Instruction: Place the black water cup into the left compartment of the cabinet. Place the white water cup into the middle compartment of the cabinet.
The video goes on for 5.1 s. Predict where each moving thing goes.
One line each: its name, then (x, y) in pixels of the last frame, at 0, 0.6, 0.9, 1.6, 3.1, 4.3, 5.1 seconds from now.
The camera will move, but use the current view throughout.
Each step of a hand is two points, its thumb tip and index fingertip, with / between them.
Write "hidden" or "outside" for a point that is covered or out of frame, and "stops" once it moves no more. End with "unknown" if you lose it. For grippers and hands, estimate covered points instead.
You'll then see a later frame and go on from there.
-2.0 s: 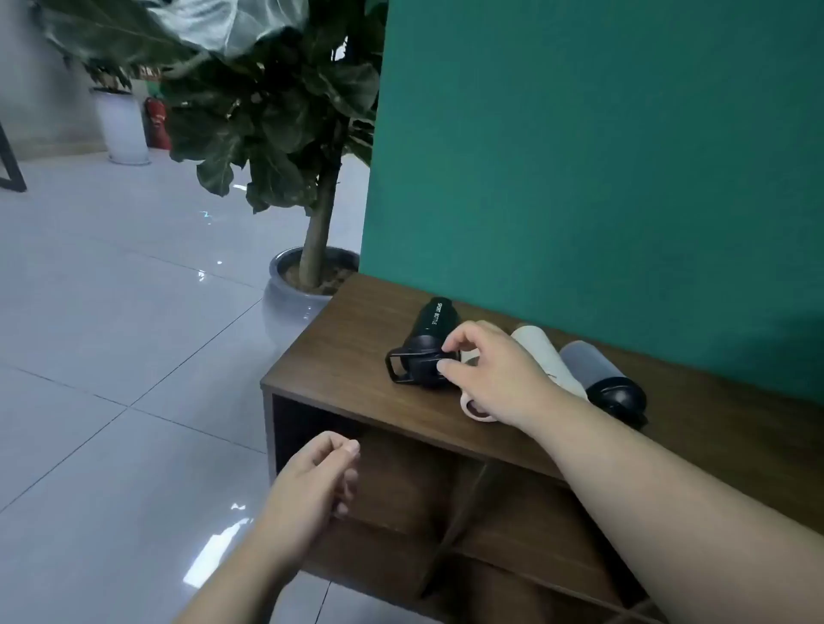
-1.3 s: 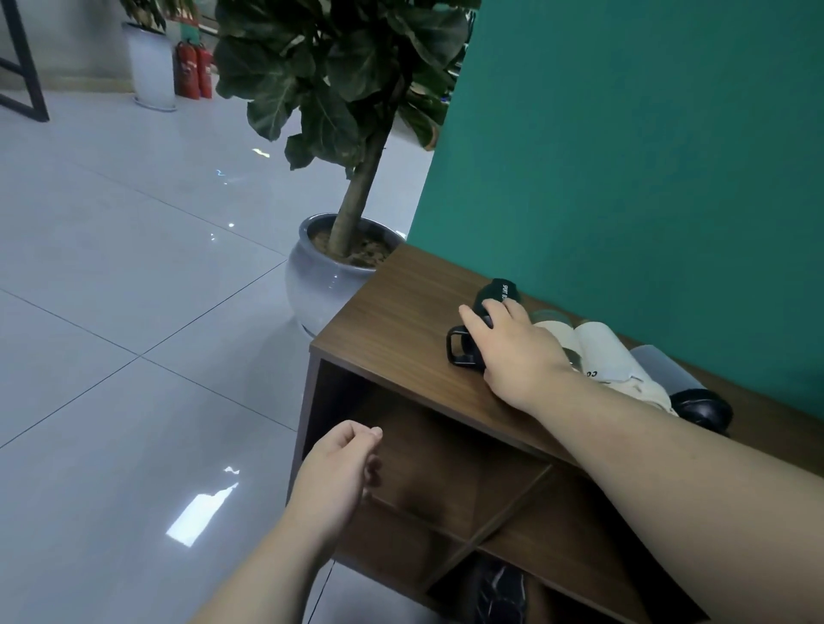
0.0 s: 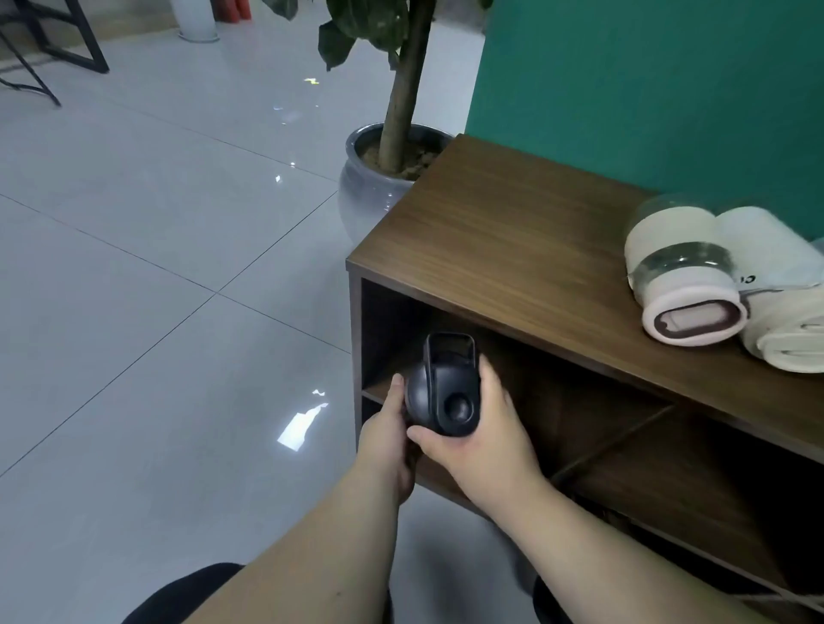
black sports bottle with loop handle: (442, 392) (430, 364) (424, 361) (419, 354) (417, 365) stops
glass bottle with pale pink lid and cream sleeve: (680, 268) (680, 268) (680, 268) (680, 268) (691, 249) (515, 423) (516, 406)
left hand: (405, 371)/(433, 391) (367, 383)/(409, 388) (370, 376)/(413, 381) (398, 370)/(416, 384) (496, 413)/(508, 418) (470, 423)/(495, 433) (475, 426)/(493, 430)
right hand: (403, 444)/(457, 350) (395, 379)/(465, 332) (388, 374)/(459, 333) (384, 361)/(455, 330) (628, 294)/(727, 260) (503, 445)/(537, 392) (501, 416)/(533, 380)

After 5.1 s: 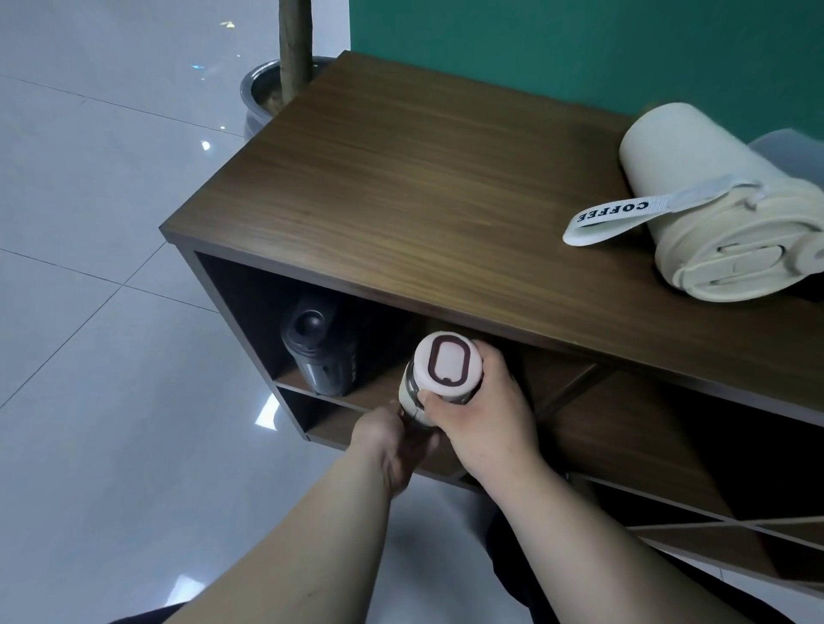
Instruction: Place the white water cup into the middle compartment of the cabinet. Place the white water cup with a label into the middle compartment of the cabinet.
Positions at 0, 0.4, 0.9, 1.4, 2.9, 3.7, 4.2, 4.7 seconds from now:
cream coffee tumbler with label strap: (716, 201) (716, 201) (716, 201) (716, 201) (794, 499) (665, 466) (620, 435) (620, 423)
left hand: (402, 403)/(425, 403) (413, 393)/(431, 392) (406, 410)/(423, 411) (443, 420)/(453, 457) (571, 390)/(684, 487) (571, 456)/(590, 458) (581, 440)/(616, 456) (566, 430)/(603, 440)
right hand: (413, 396)/(451, 347) (412, 387)/(451, 344) (411, 405)/(475, 337) (633, 409)/(635, 379) outside (717, 450)/(792, 417) (625, 490)/(646, 402) (631, 453)/(642, 415)

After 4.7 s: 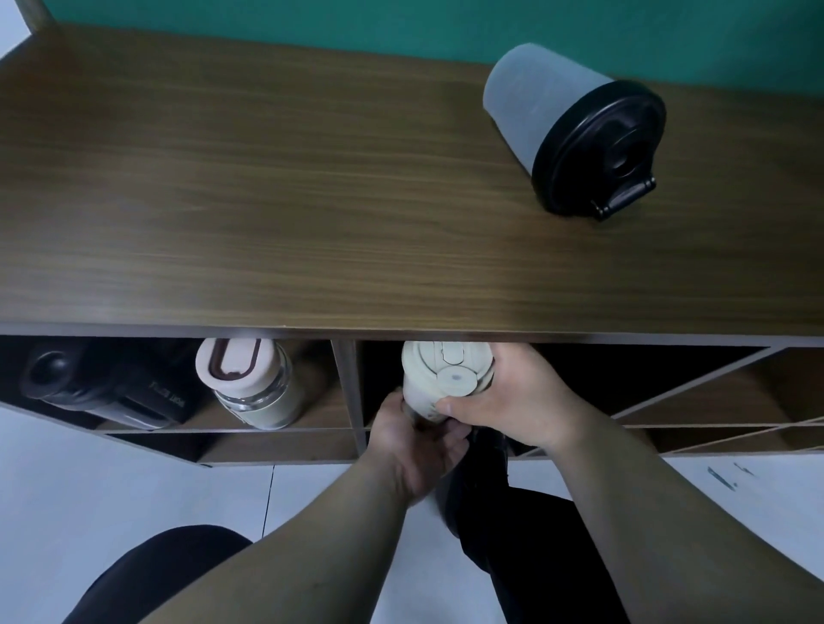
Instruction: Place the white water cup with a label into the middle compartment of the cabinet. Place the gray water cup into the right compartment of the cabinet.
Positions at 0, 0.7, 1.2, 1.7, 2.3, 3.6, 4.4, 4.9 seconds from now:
translucent gray shaker with black lid: (574, 129) (574, 129) (574, 129) (574, 129) (560, 117) (546, 398) (538, 386) (539, 383)
left hand: (415, 392)/(451, 392) (407, 391)/(443, 401) (412, 405)/(448, 437) (443, 434)/(465, 448) (435, 417)/(461, 435) (522, 416)/(549, 417) (502, 405)/(542, 415) (496, 408)/(532, 417)
right hand: (436, 408)/(439, 368) (437, 405)/(436, 356) (533, 409)/(513, 364) (642, 245)/(728, 182) (538, 130)/(651, 117) (547, 447)/(577, 344) (540, 413)/(550, 343) (545, 413)/(552, 338)

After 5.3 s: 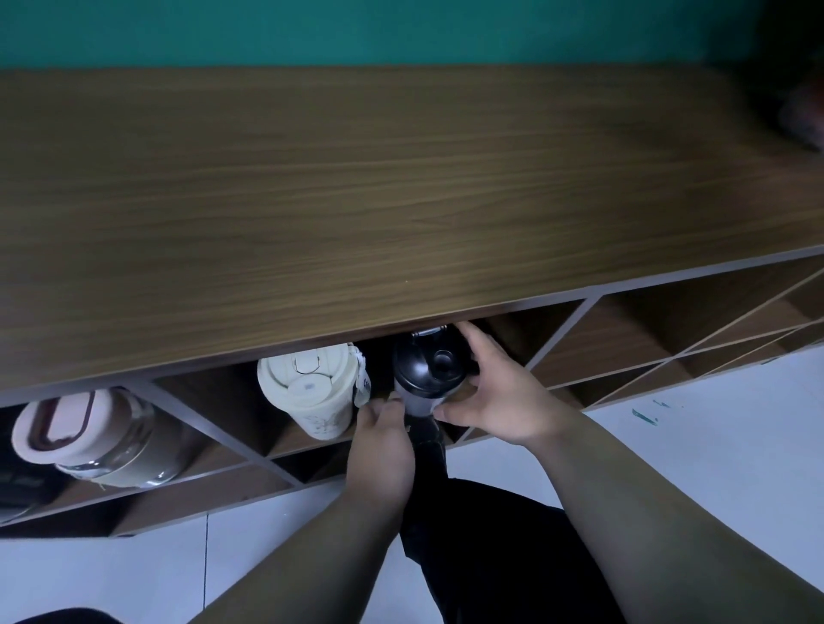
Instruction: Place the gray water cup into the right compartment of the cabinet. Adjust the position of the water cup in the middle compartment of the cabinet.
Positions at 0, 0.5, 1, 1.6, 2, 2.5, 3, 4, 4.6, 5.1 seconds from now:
glass bottle with pale pink lid and cream sleeve: (106, 439) (106, 439) (106, 439) (106, 439) (106, 439) (106, 439) (106, 439) (103, 434) (132, 424) (39, 452)
translucent gray shaker with black lid: (429, 369) (429, 363) (429, 363) (447, 360) stops
left hand: (396, 392)/(408, 395) (411, 364)/(407, 360) (414, 362)/(402, 365) (297, 436)/(310, 442) (271, 407)/(292, 415) (289, 405)/(315, 402) (278, 412)/(308, 421) (44, 475)/(107, 479) (65, 463)/(131, 459) (33, 493)/(87, 490)
right hand: (428, 416)/(447, 314) (421, 398)/(446, 314) (419, 398)/(448, 312) (326, 443)/(351, 335) (280, 417)/(333, 348) (275, 417)/(322, 349) (263, 448)/(314, 356) (14, 487)/(93, 384) (14, 479)/(96, 405) outside

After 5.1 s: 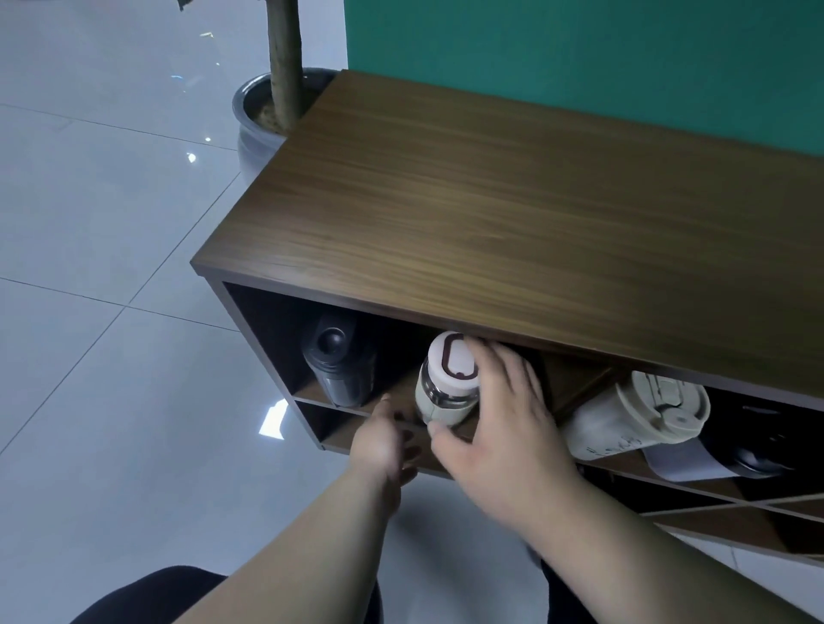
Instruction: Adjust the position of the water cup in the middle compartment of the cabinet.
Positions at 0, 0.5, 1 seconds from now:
left hand: (388, 399)/(413, 413) (326, 396)/(367, 400) (321, 379)/(352, 385)
right hand: (430, 426)/(458, 344) (329, 389)/(389, 313) (317, 365)/(369, 310)

